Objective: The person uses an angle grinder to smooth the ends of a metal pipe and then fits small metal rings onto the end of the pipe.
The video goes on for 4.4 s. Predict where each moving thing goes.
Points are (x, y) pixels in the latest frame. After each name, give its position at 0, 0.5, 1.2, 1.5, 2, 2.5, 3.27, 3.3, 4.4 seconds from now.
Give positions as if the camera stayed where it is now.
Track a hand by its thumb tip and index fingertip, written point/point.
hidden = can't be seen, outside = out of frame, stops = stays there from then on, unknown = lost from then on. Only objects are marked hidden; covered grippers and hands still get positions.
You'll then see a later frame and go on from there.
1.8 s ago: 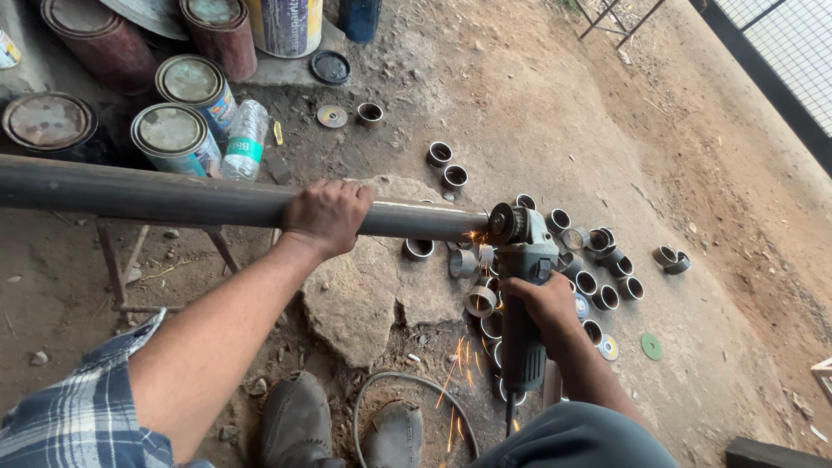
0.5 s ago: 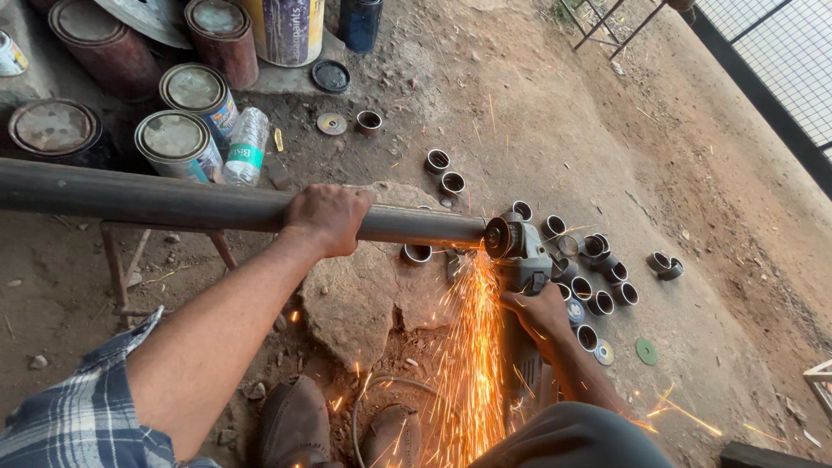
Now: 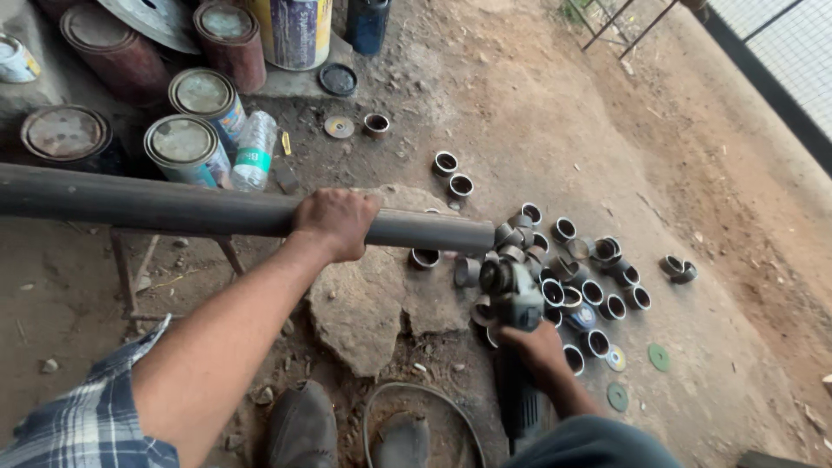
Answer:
angle grinder: (519, 341) (520, 317) (644, 264) (807, 259) (498, 377) (447, 365) (361, 279) (360, 277) (374, 277)
long metal pipe: (244, 213) (251, 212) (219, 201) (198, 202) (284, 206) stops
left hand: (349, 227)/(360, 214) (349, 224)/(359, 213) (344, 242)/(368, 190) (360, 262)/(376, 196) (483, 384)/(454, 417) (451, 403)/(437, 396) (370, 323)/(347, 303) (369, 319)/(345, 299) (386, 300)/(365, 267)
right hand: (495, 330)/(500, 326) (502, 311)/(510, 305) (679, 237)/(630, 229) outside/(789, 213) (512, 337)/(488, 342) (436, 335)/(419, 344) (591, 287)/(559, 254) (629, 287)/(592, 248) (446, 447)/(441, 382)

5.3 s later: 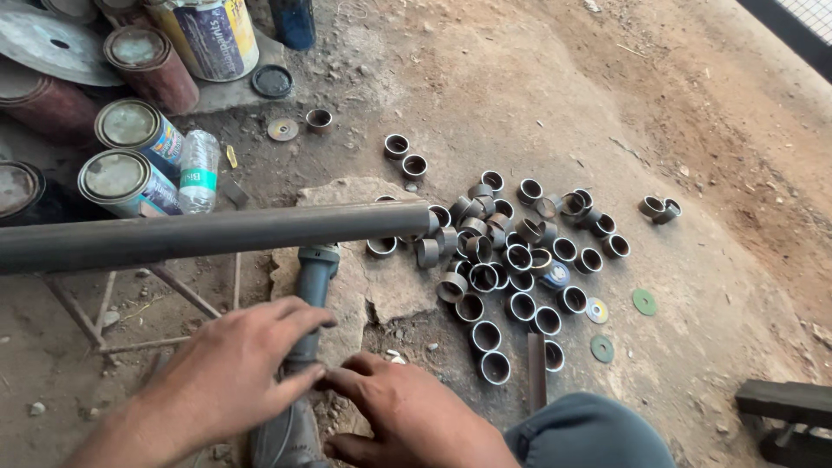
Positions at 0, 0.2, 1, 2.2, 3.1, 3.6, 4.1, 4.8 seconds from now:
left hand: (315, 375)/(321, 318) (315, 380)/(317, 321) (316, 350)/(304, 265) (262, 338)/(230, 400) (350, 360)/(316, 278) (355, 359)/(328, 288) (342, 364)/(302, 271) (335, 360)/(290, 275)
right hand: (335, 448)/(322, 375) (345, 441)/(333, 375) (349, 373)/(382, 280) (405, 318)/(439, 360) (380, 450)/(334, 274) outside/(329, 286) (399, 458)/(323, 297) (421, 451)/(305, 302)

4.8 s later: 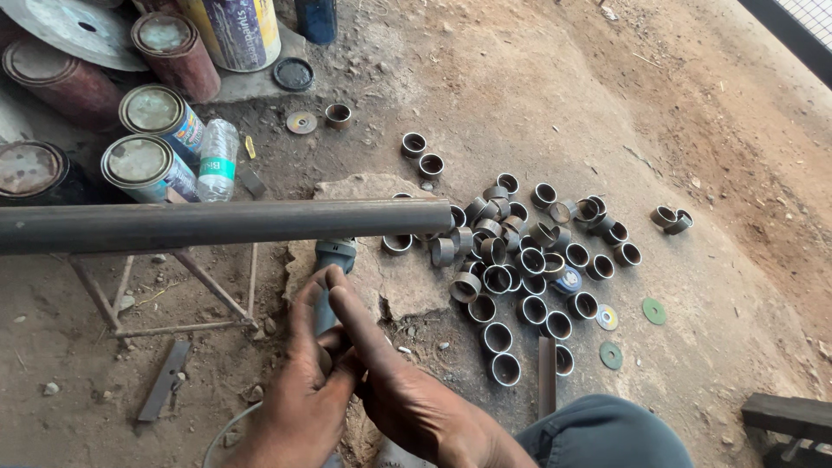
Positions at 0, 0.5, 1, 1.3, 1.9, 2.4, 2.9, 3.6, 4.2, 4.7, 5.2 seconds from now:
small metal ring: hidden hidden hidden hidden hidden hidden hidden hidden (495, 229) (466, 189) (460, 217)
left hand: (361, 350)/(318, 263) (365, 349)/(354, 283) (370, 347)/(343, 280) (363, 353)/(347, 272) (370, 334)/(360, 269) (355, 347)/(350, 274) (376, 348)/(366, 285) (312, 271)/(308, 228) (318, 268)/(320, 228) (334, 276)/(331, 236) (319, 278)/(320, 236)
right hand: (485, 439)/(339, 290) (383, 328)/(341, 276) outside/(346, 292) outside/(318, 309) outside/(301, 327) outside/(313, 313) outside/(329, 300) (505, 258)/(520, 244) (482, 234)/(485, 228) (482, 214)/(489, 175) (467, 220)/(472, 196)

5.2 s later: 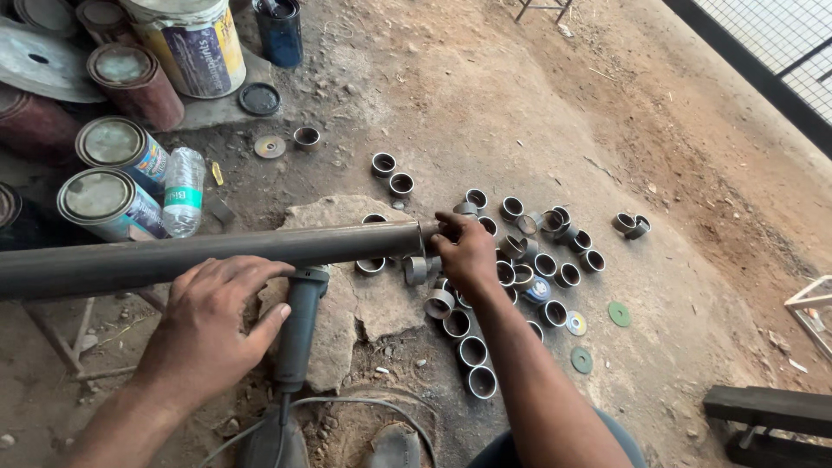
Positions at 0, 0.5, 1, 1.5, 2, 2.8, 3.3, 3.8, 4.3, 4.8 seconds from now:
left hand: (284, 312)/(283, 267) (289, 318)/(287, 267) (292, 318)/(288, 268) (272, 320)/(275, 270) (264, 326)/(264, 272) (252, 336)/(235, 269) (269, 325)/(248, 255) (280, 326)/(265, 253) (282, 329)/(264, 254) (285, 321)/(270, 248)
right hand: (436, 238)/(440, 214) (424, 240)/(431, 217) (410, 241)/(426, 218) (423, 224)/(433, 213) (420, 230)/(426, 217) (420, 229)/(420, 218) (463, 209)/(450, 204) (462, 183)/(422, 178) (449, 192)/(414, 185) (429, 231)/(421, 219)

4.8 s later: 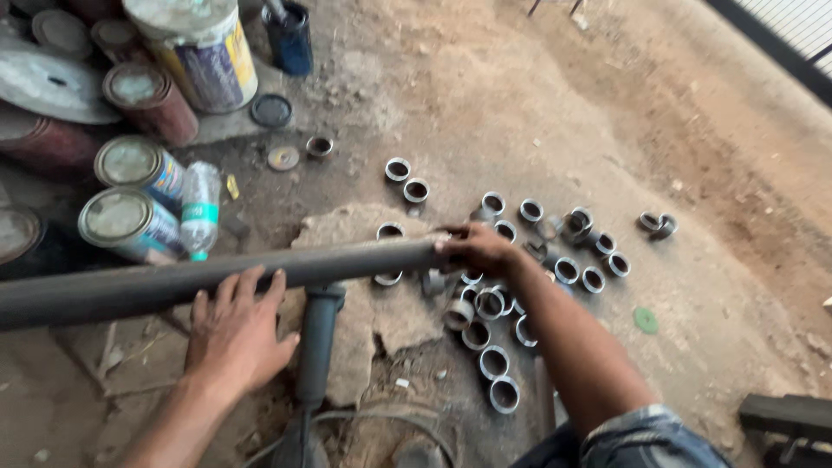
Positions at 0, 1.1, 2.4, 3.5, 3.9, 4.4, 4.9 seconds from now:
small metal ring: (443, 251) (435, 249) (432, 246) (427, 251) (428, 251) (420, 245) (411, 244)
left hand: (295, 338)/(279, 265) (265, 300)/(264, 257) (273, 297)/(267, 247) (280, 299)/(272, 248) (279, 299)/(271, 249) (276, 295)/(269, 243) (273, 292)/(262, 242)
right hand: (439, 242)/(431, 228) (432, 220)/(423, 245) (441, 219)/(426, 238) (456, 195)/(409, 201) (498, 200)/(456, 198) (425, 266)/(412, 227) (420, 265)/(411, 228)

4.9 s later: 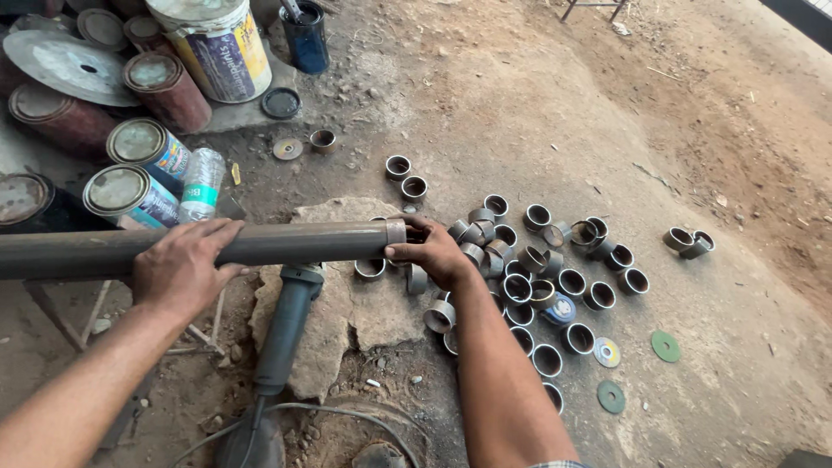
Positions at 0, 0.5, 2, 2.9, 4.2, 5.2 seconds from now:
long metal pipe: (199, 248) (252, 250) (273, 255) (223, 253) (229, 253) (234, 245)
left hand: (245, 273)/(237, 224) (237, 254)/(246, 224) (238, 259)/(250, 232) (240, 282)/(256, 241) (255, 271)/(264, 225) (252, 269)/(261, 225)
right hand: (391, 255)/(391, 221) (385, 258)/(386, 224) (403, 216)/(405, 226) (393, 258)/(395, 222) (432, 181)/(405, 179) (434, 171)/(418, 165)

